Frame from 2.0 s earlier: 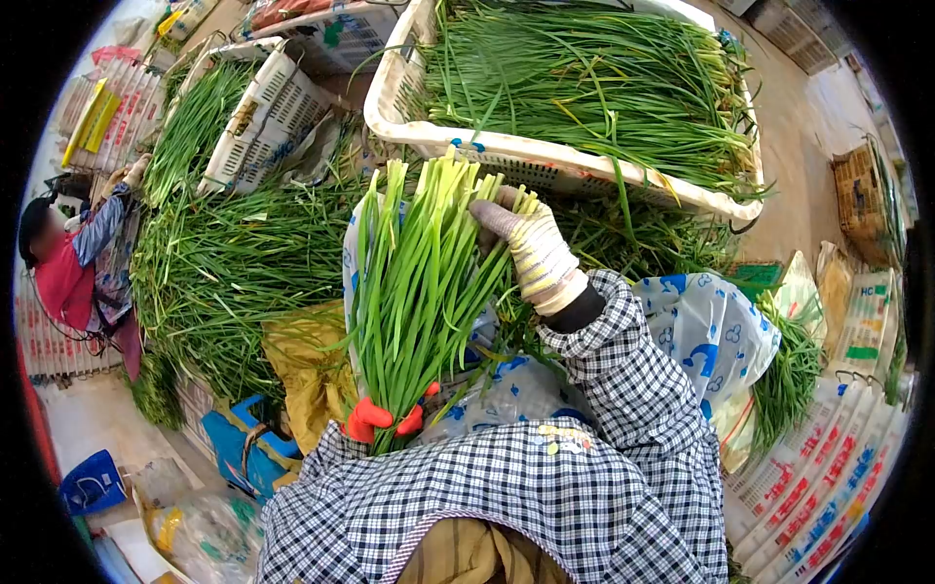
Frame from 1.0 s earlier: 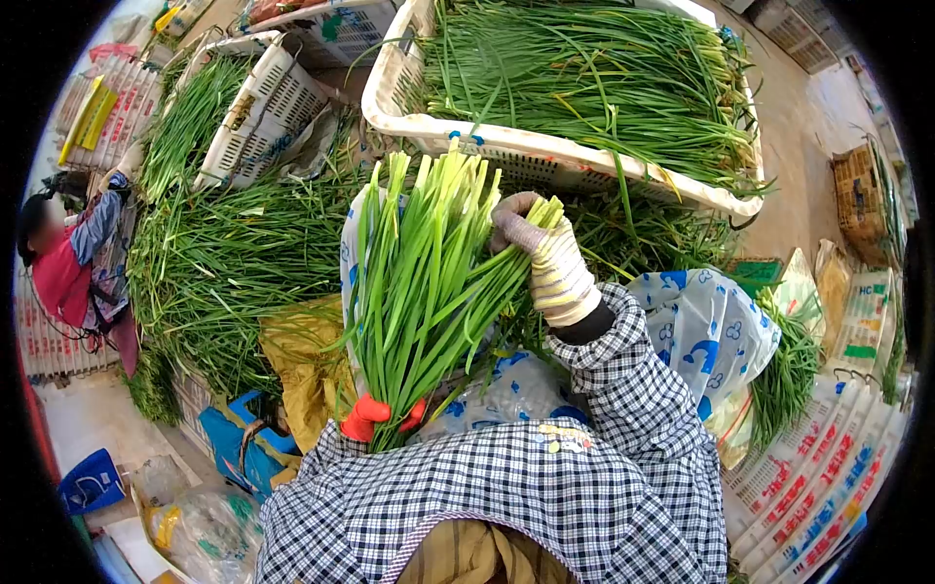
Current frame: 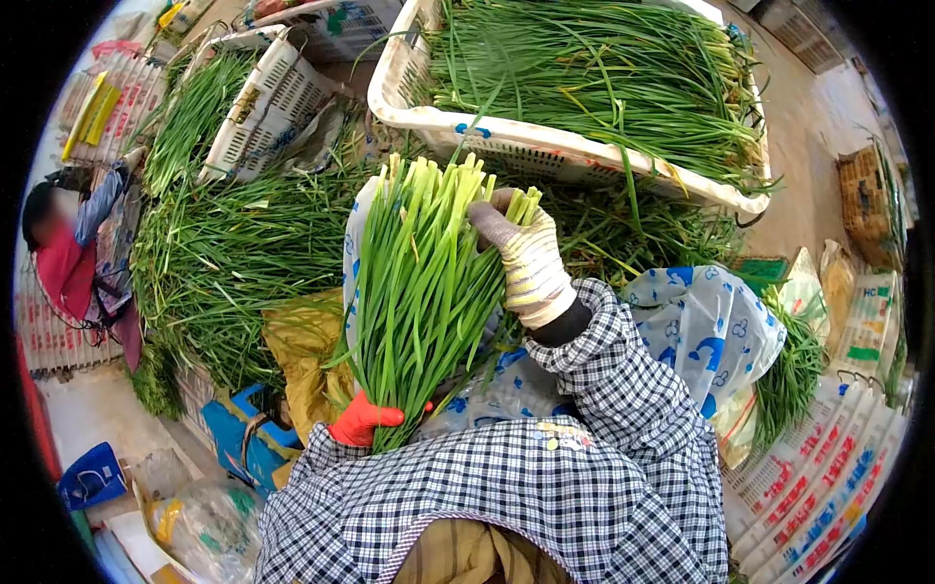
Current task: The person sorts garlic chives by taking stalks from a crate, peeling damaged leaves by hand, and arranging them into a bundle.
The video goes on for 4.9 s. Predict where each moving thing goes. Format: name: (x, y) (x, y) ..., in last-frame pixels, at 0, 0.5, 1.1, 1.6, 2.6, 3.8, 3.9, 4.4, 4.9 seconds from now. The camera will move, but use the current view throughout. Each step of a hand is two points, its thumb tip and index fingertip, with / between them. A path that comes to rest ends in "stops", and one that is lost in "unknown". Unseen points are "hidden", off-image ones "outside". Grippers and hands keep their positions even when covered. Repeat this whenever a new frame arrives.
large bunch of garlic chives: (421, 285) (438, 291) (441, 309) (440, 318) (411, 281) (564, 288) (577, 292) (514, 300) (497, 291)
left hand: (401, 419)/(416, 382) (407, 422)/(416, 375) (461, 307)/(440, 172) (513, 254)/(532, 203) (428, 188)/(455, 138) (612, 219)/(626, 194) (627, 225)/(634, 194) (510, 300)/(521, 247) (496, 284)/(519, 243)
right hand: (471, 212)/(479, 208) (513, 244)/(509, 241) (495, 229)/(491, 212) (509, 245)/(519, 209) (877, 233)/(864, 213) (808, 307)/(809, 285) (729, 313)/(721, 299) (594, 273)/(581, 238) (592, 249)/(583, 238)

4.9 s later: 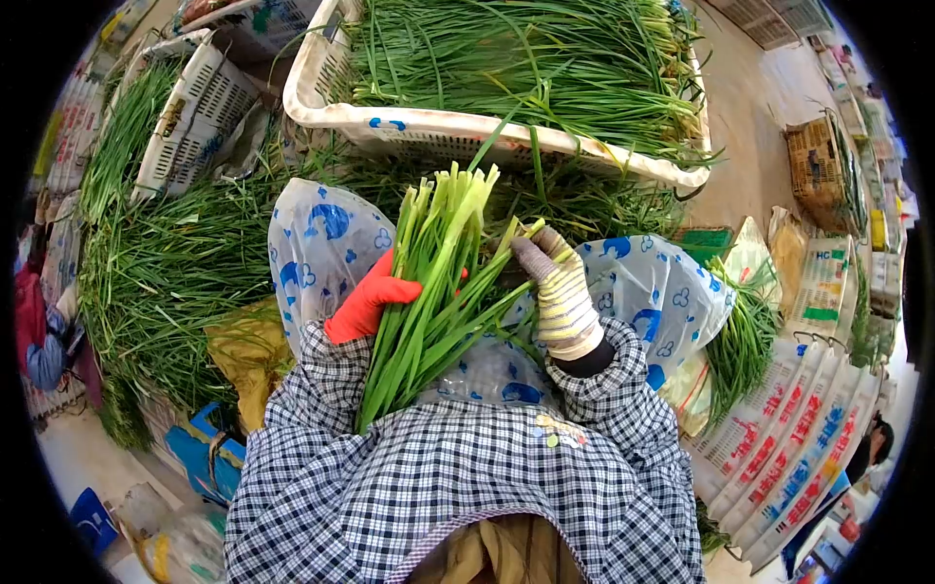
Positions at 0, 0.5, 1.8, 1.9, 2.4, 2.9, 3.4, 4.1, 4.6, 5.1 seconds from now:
large bunch of garlic chives: (424, 292) (414, 286) (391, 276) (404, 277) (426, 271) (393, 271) (401, 280) (406, 274) (404, 283) (429, 281)
thin bundle of garlic chives: (475, 304) (478, 317) (548, 274) (558, 300) (543, 274) (548, 274) (551, 239) (550, 268) (526, 289) (521, 295)
left hand: (420, 287)/(444, 238) (390, 294)/(454, 262) (380, 277)/(428, 224) (393, 276)/(439, 211) (400, 269)/(456, 224) (363, 267)/(444, 225) (382, 262)/(431, 218) (407, 265)/(412, 199) (414, 264)/(430, 209) (444, 290)/(430, 188)
right hand: (519, 240)/(509, 229) (511, 265)/(511, 240) (671, 166)/(648, 153) (575, 171)/(553, 164) (487, 172)/(482, 175) (531, 169)/(529, 186) (638, 159)/(624, 150) (548, 179)/(555, 167) (506, 226)/(491, 207) (495, 216)/(506, 166)

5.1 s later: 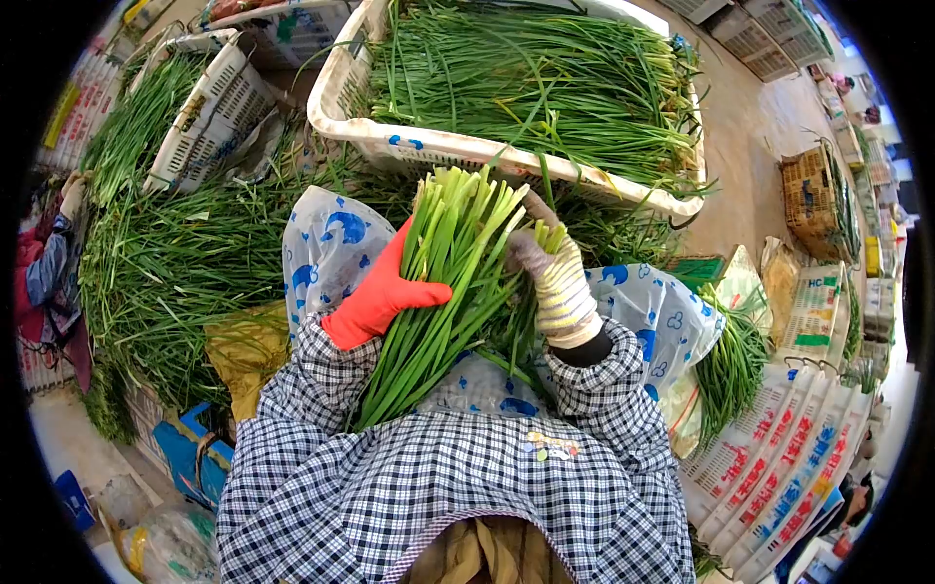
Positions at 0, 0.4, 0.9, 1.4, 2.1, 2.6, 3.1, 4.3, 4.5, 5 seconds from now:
large bunch of garlic chives: (441, 289) (429, 284) (433, 284) (426, 282) (438, 274) (409, 283) (401, 279) (417, 279) (413, 278) (444, 281)
thin bundle of garlic chives: (526, 307) (531, 305) (515, 307) (504, 303) (517, 296) (496, 328) (486, 327) (533, 285) (537, 288) (532, 302)
left hand: (456, 297)/(446, 204) (451, 284)/(422, 191) (451, 287)/(441, 208) (445, 283)/(430, 199) (462, 283)/(427, 180) (439, 268)/(419, 191) (424, 255)/(426, 195) (422, 234)/(453, 213) (408, 224)/(457, 219) (439, 225)/(495, 220)
right hand: (506, 232)/(517, 188) (575, 224)/(569, 207) (506, 230)/(492, 243) (522, 204)/(491, 218) (503, 203)/(503, 204) (479, 285)/(483, 283) (459, 282)/(461, 264) (521, 193)/(507, 194) (538, 204)/(521, 203) (518, 226)/(516, 207)

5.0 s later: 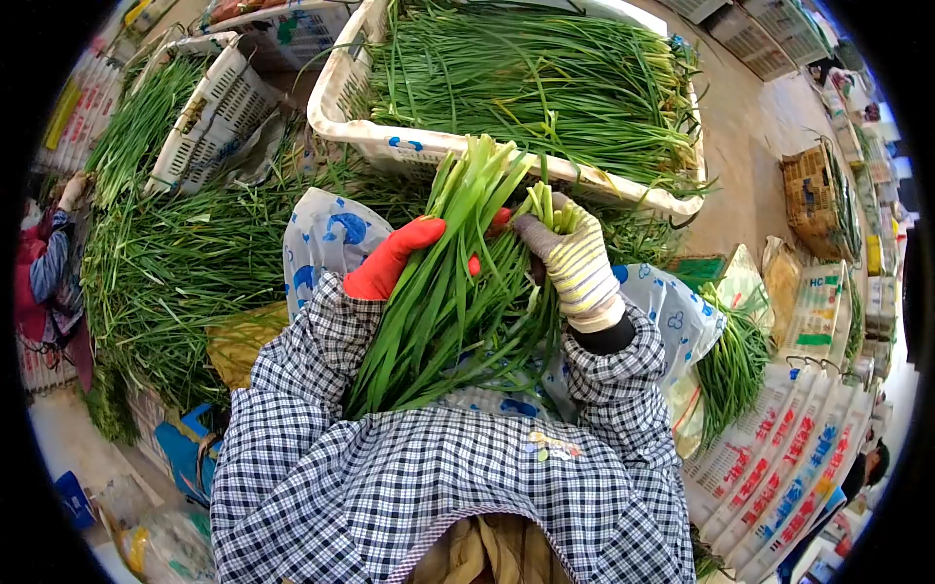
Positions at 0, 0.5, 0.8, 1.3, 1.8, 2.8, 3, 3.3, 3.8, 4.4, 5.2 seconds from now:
large bunch of garlic chives: (441, 277) (419, 268) (436, 271) (445, 278) (455, 285) (461, 308) (465, 308) (410, 292) (449, 300) (461, 303) (453, 309)
thin bundle of garlic chives: (529, 299) (526, 285) (529, 292) (535, 301) (540, 313) (550, 337) (542, 341) (560, 316) (725, 266) (833, 411) hidden
left hand: (435, 222)/(492, 218) (409, 224)/(467, 205) (431, 230)/(491, 209) (454, 246)/(500, 215) (474, 274)/(510, 249) (472, 299)/(502, 257) (475, 285)/(498, 250) (411, 273)/(444, 285) (425, 248)/(482, 259) (463, 235)/(528, 261) (469, 305)/(497, 264)
right hand: (514, 223)/(513, 205) (544, 213)/(534, 208) (528, 220)/(520, 208) (533, 227)/(527, 216) (530, 246)/(525, 227) (540, 271)/(527, 252) (535, 265)/(523, 251) (628, 254)/(619, 252) (837, 293)/(832, 276) (825, 347)/(834, 333) (524, 347)/(539, 317)

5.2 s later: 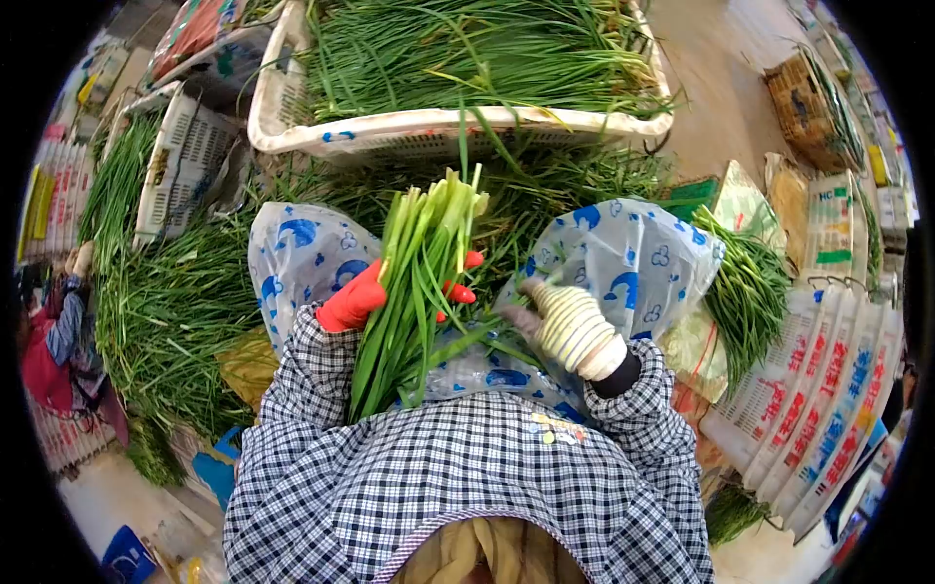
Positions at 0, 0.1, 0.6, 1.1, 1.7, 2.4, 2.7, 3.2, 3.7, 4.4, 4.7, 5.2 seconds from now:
large bunch of garlic chives: (413, 292) (403, 290) (372, 285) (293, 330) (363, 276) (382, 285) (374, 287) (356, 294) (352, 289) (363, 287) (362, 284) (373, 287)
small bundle of garlic chives: (475, 336) (506, 322) (497, 279) (474, 290) (496, 269) (587, 160) (552, 265) (447, 292) (441, 280) (482, 267) (483, 274) (446, 264)
left hand: (418, 285)/(459, 233) (409, 302)/(447, 234) (356, 320)/(405, 235) (257, 394)/(312, 324) (341, 269)/(389, 199) (357, 270)/(410, 214) (341, 271)/(385, 216) (316, 281)/(364, 220) (318, 279)/(359, 216) (348, 266)/(380, 192) (356, 271)/(391, 200) (379, 262)/(388, 208)
right hand: (508, 316)/(520, 280) (538, 272)/(543, 259) (468, 197)/(458, 177) (424, 219)/(395, 160) (444, 138)/(433, 155) (705, 102)/(678, 92) (574, 170)/(564, 166) (442, 205)/(453, 225) (467, 182)/(435, 188) (477, 182)/(471, 181) (496, 159)/(485, 170) (446, 178)/(442, 182)

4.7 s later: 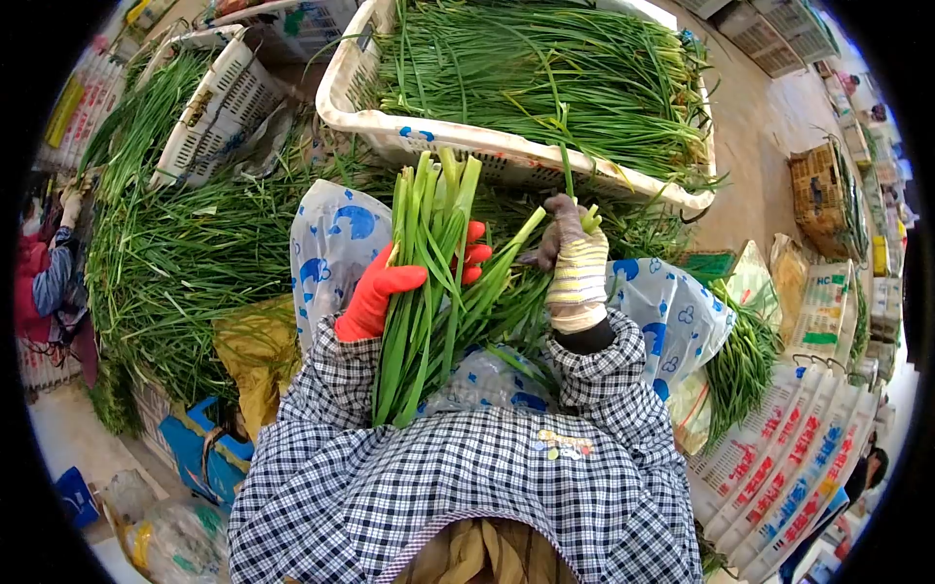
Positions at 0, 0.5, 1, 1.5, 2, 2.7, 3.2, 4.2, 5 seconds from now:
large bunch of garlic chives: (421, 285) (428, 290) (424, 285) (437, 286) (448, 282) (426, 284) (477, 284) (439, 282) (448, 282)
small bundle of garlic chives: (526, 299) (501, 284) (499, 276) (517, 296) (515, 305) (523, 290) (535, 286) (511, 290) (505, 297)
left hand: (428, 272)/(460, 211) (446, 268)/(455, 218) (454, 254)/(460, 211) (472, 254)/(484, 220) (480, 253)/(479, 216) (453, 224)/(484, 204) (527, 262)/(525, 227) (489, 238)/(506, 216) (509, 243)/(516, 217)
right hand: (562, 198)/(548, 205) (520, 205)/(513, 208) (517, 210)/(513, 212) (511, 196)/(507, 196) (494, 223)/(498, 210) (578, 187)/(560, 199) (539, 192)/(541, 191) (551, 200)/(549, 202) (534, 215)/(528, 204)

